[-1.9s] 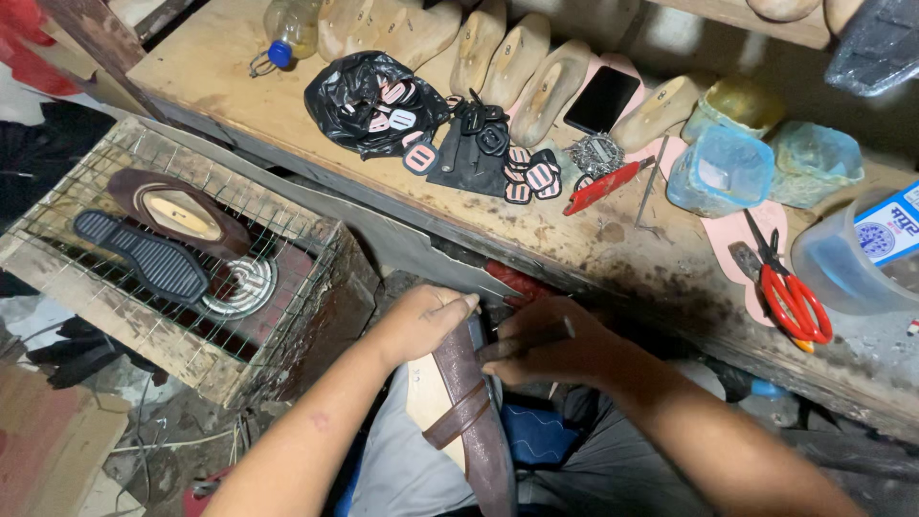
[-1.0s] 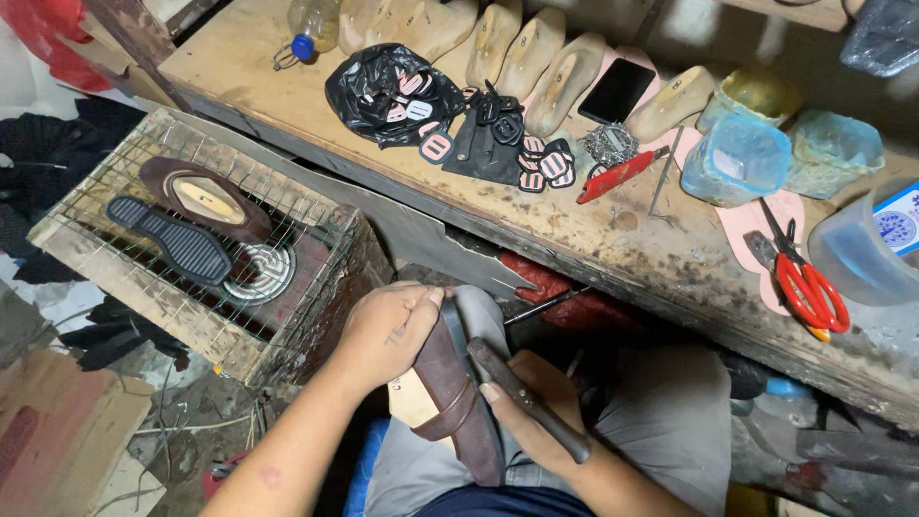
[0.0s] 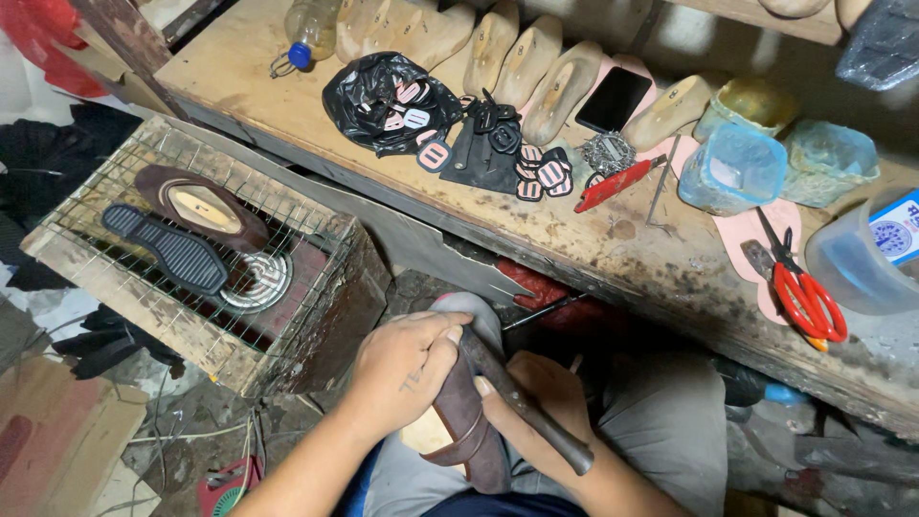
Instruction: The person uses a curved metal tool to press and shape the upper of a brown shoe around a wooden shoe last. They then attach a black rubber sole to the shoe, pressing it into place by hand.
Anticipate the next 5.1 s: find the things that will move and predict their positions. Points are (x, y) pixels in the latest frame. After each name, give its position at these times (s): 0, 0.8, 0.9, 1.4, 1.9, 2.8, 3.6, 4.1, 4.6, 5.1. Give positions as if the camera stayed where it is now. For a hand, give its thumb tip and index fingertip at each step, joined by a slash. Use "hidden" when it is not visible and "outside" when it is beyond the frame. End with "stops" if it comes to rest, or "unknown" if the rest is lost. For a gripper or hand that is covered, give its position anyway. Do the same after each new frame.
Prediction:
brown shoe with black sole on wooden last: (459, 408) (478, 444) (480, 448) (487, 448) (457, 399) (457, 402) (465, 398) (459, 394) (447, 353) (455, 334)
curved metal hammer tool: (526, 402) (569, 423) (571, 425) (579, 379) (532, 427) (512, 394) (512, 348) (513, 374) (584, 381) (565, 398)
left hand: (453, 336)/(467, 322) (482, 416)/(502, 354) (487, 418)/(509, 359) (494, 419)/(519, 370) (446, 333)/(466, 317) (447, 330)/(468, 318) (456, 324)/(475, 314) (461, 340)/(468, 314) (448, 367)/(446, 303) (483, 359)/(478, 292)
right hand: (483, 390)/(508, 396) (527, 407)/(563, 396) (531, 415)/(564, 402) (538, 419)/(568, 411) (498, 422)/(524, 415) (484, 378)/(499, 366) (484, 368)/(497, 351) (492, 381)/(497, 378) (551, 380)/(557, 362) (514, 381)/(535, 377)

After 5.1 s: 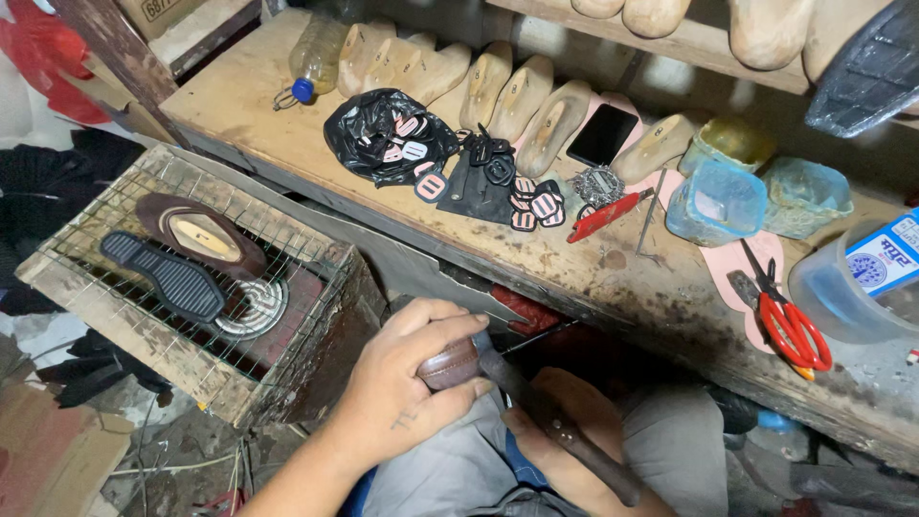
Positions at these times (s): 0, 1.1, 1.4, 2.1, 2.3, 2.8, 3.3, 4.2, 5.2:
brown shoe with black sole on wooden last: (452, 365) (454, 349) (466, 374) (467, 393) (468, 394) (457, 386) (456, 360) (438, 352) (411, 332)
curved metal hammer tool: (560, 428) (581, 406) (569, 442) (585, 422) (589, 393) (601, 379) (566, 397) (509, 339) (481, 321)
left hand: (480, 390)/(475, 323) (478, 383)/(477, 314) (486, 400)/(495, 337) (489, 415)/(504, 356) (489, 417)/(503, 359) (476, 416)/(486, 354) (481, 385)/(488, 326) (475, 386)/(455, 305) (389, 308)/(399, 273)
right hand: (510, 410)/(530, 407) (518, 399)/(543, 387) (542, 414)/(550, 405) (518, 420)/(554, 405) (516, 414)/(552, 400) (540, 402)/(561, 394) (506, 384)/(531, 387) (471, 329)/(479, 329) (446, 326)/(440, 307)

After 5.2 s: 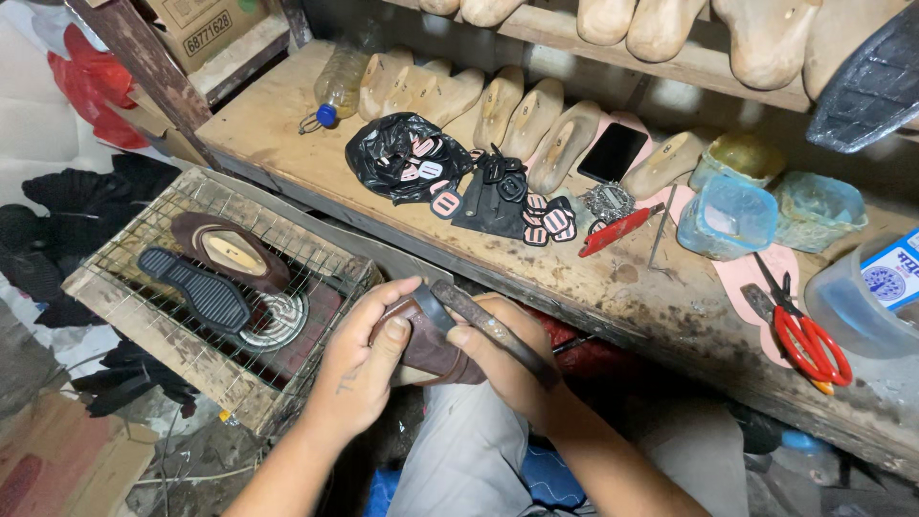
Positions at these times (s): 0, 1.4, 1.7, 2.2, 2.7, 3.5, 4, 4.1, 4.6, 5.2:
brown shoe with black sole on wooden last: (427, 342) (449, 411) (462, 408) (470, 404) (450, 396) (448, 393) (446, 407) (446, 410) (439, 412) (449, 415)
curved metal hammer tool: (494, 332) (530, 393) (539, 343) (540, 343) (535, 419) (525, 419) (527, 445) (527, 452) (519, 460) (525, 467)
left hand: (406, 318)/(415, 285) (473, 438)/(447, 360) (480, 435)/(459, 362) (492, 428)/(472, 357) (467, 403)/(455, 342) (463, 400)/(451, 342) (466, 401)/(458, 354) (468, 404)/(460, 362) (458, 406)/(453, 359) (471, 420)/(459, 368)
right hand: (460, 336)/(454, 318) (485, 389)/(487, 386) (501, 342)/(497, 353) (499, 349)/(500, 343) (491, 406)/(512, 417) (485, 406)/(509, 413) (485, 447)/(510, 430) (485, 446)/(506, 433) (475, 452)/(500, 446) (478, 453)/(506, 444)

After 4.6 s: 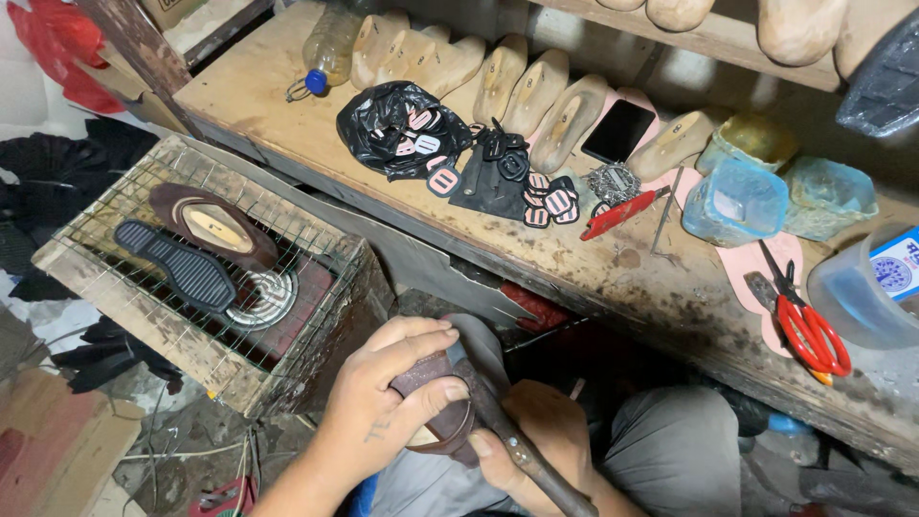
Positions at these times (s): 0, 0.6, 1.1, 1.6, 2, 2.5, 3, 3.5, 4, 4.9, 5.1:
brown shoe with black sole on wooden last: (437, 399) (446, 403) (447, 403) (441, 398) (458, 403) (445, 396) (452, 397) (453, 394) (443, 390) (456, 376) (462, 378)
curved metal hammer tool: (517, 448) (523, 455) (526, 446) (518, 469) (528, 383) (501, 357) (499, 352) (507, 346) (518, 360) (541, 370) (542, 376)
left hand: (456, 394)/(451, 345) (469, 408)/(457, 354) (473, 409)/(459, 345) (453, 397)/(439, 332) (488, 432)/(464, 347) (464, 420)/(434, 329) (481, 429)/(448, 338) (480, 422)/(444, 334) (458, 411)/(444, 331) (480, 417)/(453, 327) (413, 361)/(382, 314)
right hand: (472, 440)/(498, 433) (475, 440)/(504, 431) (481, 442)/(513, 432) (473, 458)/(503, 450) (480, 376)/(488, 363) (483, 380)/(483, 356) (490, 382)/(489, 352) (489, 375)/(482, 349) (486, 378)/(490, 345) (494, 378)/(506, 359) (505, 384)/(517, 380)

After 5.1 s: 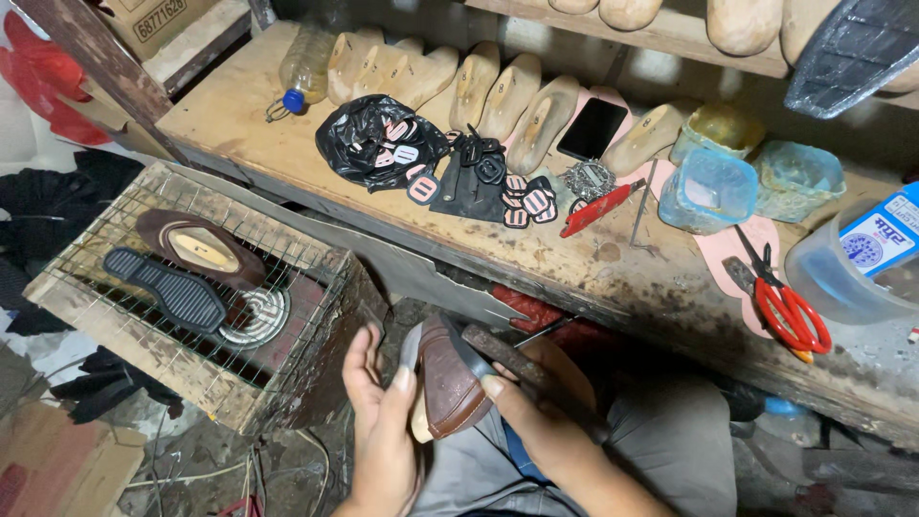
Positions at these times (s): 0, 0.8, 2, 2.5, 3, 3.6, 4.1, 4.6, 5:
brown shoe with black sole on wooden last: (449, 381) (427, 363) (435, 373) (436, 373) (432, 372) (439, 382) (412, 368) (435, 378) (437, 383)
curved metal hammer tool: (528, 373) (556, 452) (563, 446) (527, 451) (534, 462) (553, 450) (559, 431) (513, 381) (540, 414)
left hand: (399, 367)/(368, 323) (386, 348)/(426, 333) (394, 371)/(433, 346) (399, 375)/(440, 342) (394, 371)/(442, 345) (403, 388)/(447, 355) (372, 370)/(409, 333) (410, 388)/(438, 353) (405, 392)/(440, 361)
right hand: (493, 384)/(505, 379) (505, 442)/(541, 434) (506, 433)/(535, 428) (484, 421)/(511, 425) (490, 440)/(509, 442) (502, 432)/(520, 432) (513, 423)/(519, 386) (476, 371)/(503, 386) (496, 416)/(499, 402)

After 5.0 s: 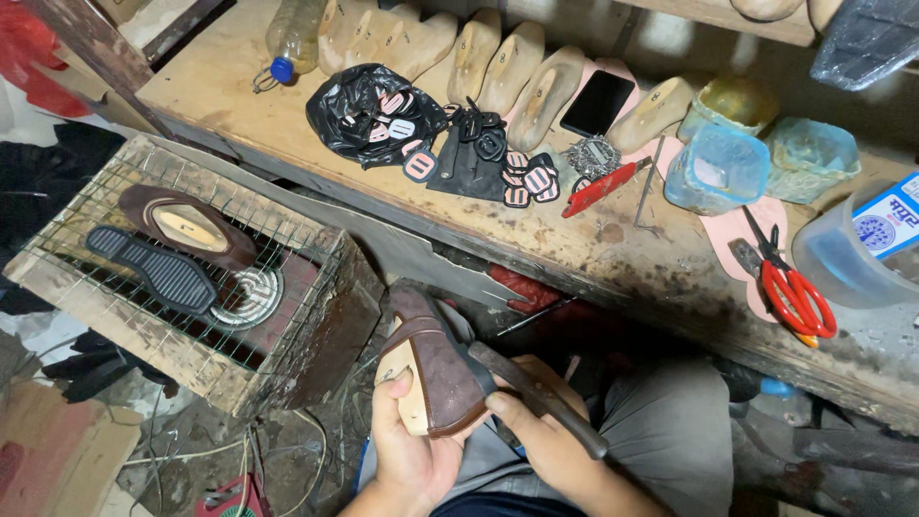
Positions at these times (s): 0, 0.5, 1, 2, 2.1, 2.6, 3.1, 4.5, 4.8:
brown shoe with black sole on wooden last: (434, 366) (431, 365) (430, 366) (423, 350) (422, 347) (414, 347) (413, 348) (399, 327) (398, 318)
curved metal hammer tool: (538, 398) (527, 393) (521, 394) (512, 376) (499, 370) (532, 416) (521, 434) (598, 228) (596, 221)
left hand: (401, 376)/(438, 344) (401, 375)/(429, 338) (401, 370)/(430, 336) (422, 303)/(393, 290) (429, 307)/(377, 288) (415, 307)/(373, 289) (417, 309)/(375, 288) (393, 300)/(348, 254) (388, 283)/(346, 244)
right hand: (494, 399)/(497, 386) (492, 383)/(493, 367) (484, 383)/(492, 364) (473, 380)/(471, 355) (463, 361)/(485, 370) (500, 419)/(508, 419) (481, 424)/(502, 422) (595, 245)/(613, 223) (586, 239)/(604, 210)

